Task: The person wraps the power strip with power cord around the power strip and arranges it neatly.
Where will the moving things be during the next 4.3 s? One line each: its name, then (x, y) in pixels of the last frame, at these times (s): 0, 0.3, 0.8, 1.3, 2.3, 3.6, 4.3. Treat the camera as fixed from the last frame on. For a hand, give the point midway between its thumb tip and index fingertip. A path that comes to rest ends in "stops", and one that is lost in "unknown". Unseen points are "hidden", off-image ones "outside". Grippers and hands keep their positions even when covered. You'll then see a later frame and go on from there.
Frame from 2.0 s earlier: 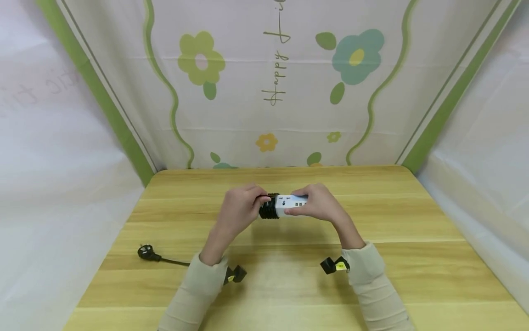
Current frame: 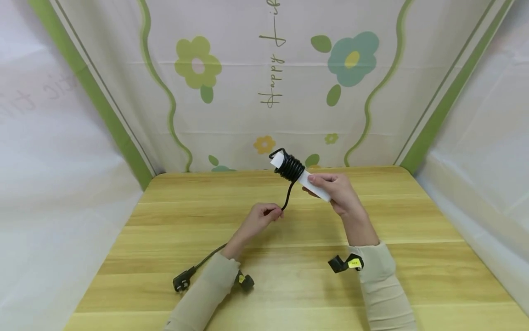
white power strip with black cord: (301, 176) (295, 181) (285, 194) (277, 214) (276, 216) (299, 179) (295, 182)
left hand: (283, 215) (276, 207) (262, 203) (262, 201) (262, 200) (291, 211) (291, 211)
right hand: (310, 179) (303, 184) (292, 194) (283, 213) (280, 216) (306, 181) (302, 184)

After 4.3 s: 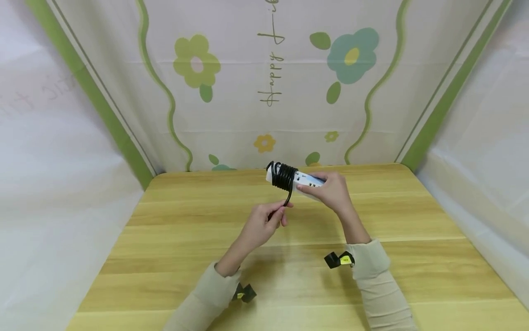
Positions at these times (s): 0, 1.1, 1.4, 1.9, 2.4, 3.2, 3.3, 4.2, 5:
white power strip with black cord: (295, 180) (297, 180) (297, 178) (287, 188) (278, 210) (271, 224) (272, 223) (285, 193) (296, 185)
left hand: (291, 209) (285, 210) (282, 213) (276, 203) (268, 195) (261, 194) (263, 194) (284, 199) (290, 214)
right hand: (301, 183) (304, 181) (305, 180) (296, 188) (283, 209) (276, 224) (276, 223) (290, 197) (301, 185)

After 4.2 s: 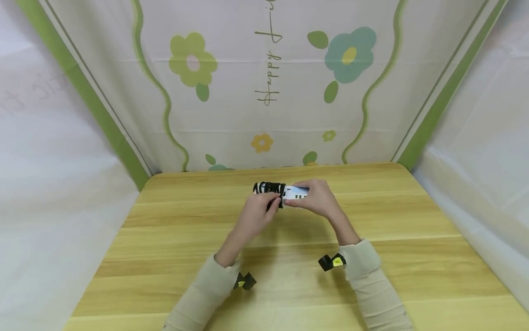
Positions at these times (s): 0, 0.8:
white power strip with black cord: (283, 193) (294, 185)
left hand: (281, 199) (288, 214)
right hand: (288, 197) (299, 185)

